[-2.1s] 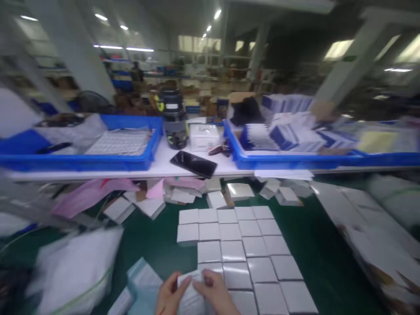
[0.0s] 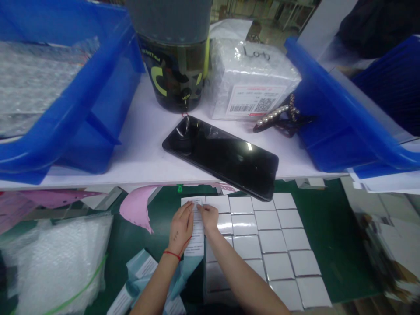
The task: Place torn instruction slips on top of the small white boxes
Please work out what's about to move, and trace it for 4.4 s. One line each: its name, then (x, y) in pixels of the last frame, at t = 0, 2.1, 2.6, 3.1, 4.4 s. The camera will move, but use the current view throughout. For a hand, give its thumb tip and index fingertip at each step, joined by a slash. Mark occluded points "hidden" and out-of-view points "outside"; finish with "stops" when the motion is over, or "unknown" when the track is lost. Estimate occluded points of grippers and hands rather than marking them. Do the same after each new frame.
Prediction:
strip of white printed labels on light blue backing: (194, 238) (197, 279) (195, 263) (193, 257) (194, 253)
left hand: (191, 213)/(196, 206) (193, 256)/(184, 264) (188, 238)/(187, 242) (189, 238)/(192, 229) (183, 238)/(188, 224)
right hand: (199, 205)/(199, 213) (195, 253)/(200, 252) (200, 238)/(199, 240) (199, 224)/(198, 232) (193, 246)/(192, 246)

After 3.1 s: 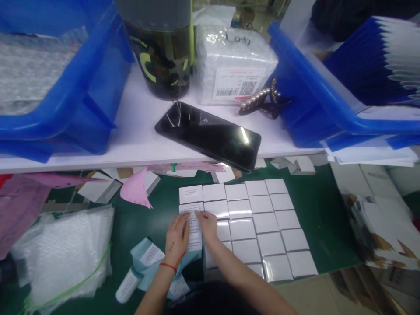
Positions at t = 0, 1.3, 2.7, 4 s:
strip of white printed labels on light blue backing: (192, 240) (193, 236) (215, 221) (215, 231)
left hand: (187, 222)/(190, 215) (182, 223)/(187, 211) (211, 195)/(208, 202) (219, 197)/(224, 188)
right hand: (197, 210)/(196, 219) (192, 229)/(191, 230) (222, 194)/(219, 198) (222, 191)/(219, 196)

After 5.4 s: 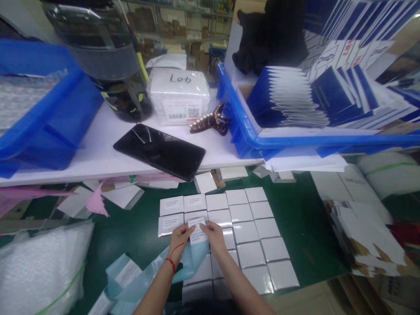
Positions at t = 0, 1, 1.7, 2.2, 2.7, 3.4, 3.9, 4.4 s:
strip of white printed labels on light blue backing: (195, 247) (192, 249) (192, 248) (195, 275) (197, 283) (186, 277) stops
right hand: (202, 225)/(201, 229) (204, 221)/(202, 227) (201, 225)/(203, 232) (201, 267)/(198, 262) (204, 258)/(203, 261) (205, 243)/(201, 252) stops

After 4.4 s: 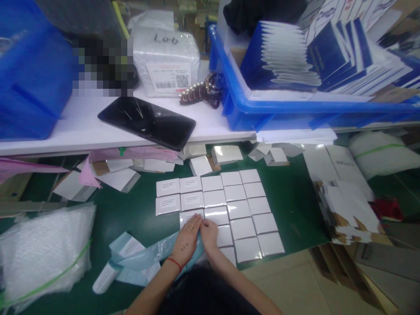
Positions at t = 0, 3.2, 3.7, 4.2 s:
strip of white printed labels on light blue backing: (180, 248) (173, 282) outside outside
left hand: (193, 232)/(203, 219) (180, 284)/(174, 284) outside outside

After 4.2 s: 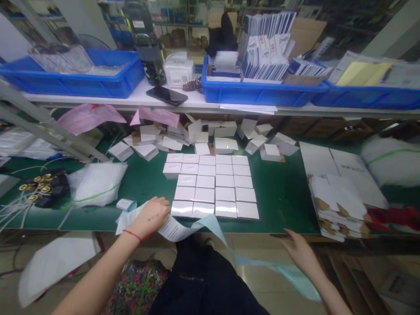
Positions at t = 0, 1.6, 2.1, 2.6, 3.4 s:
strip of white printed labels on light blue backing: (172, 227) (135, 219) (137, 215) (139, 210) (157, 208)
left hand: (165, 213)/(164, 219) (139, 213)/(149, 213) unknown

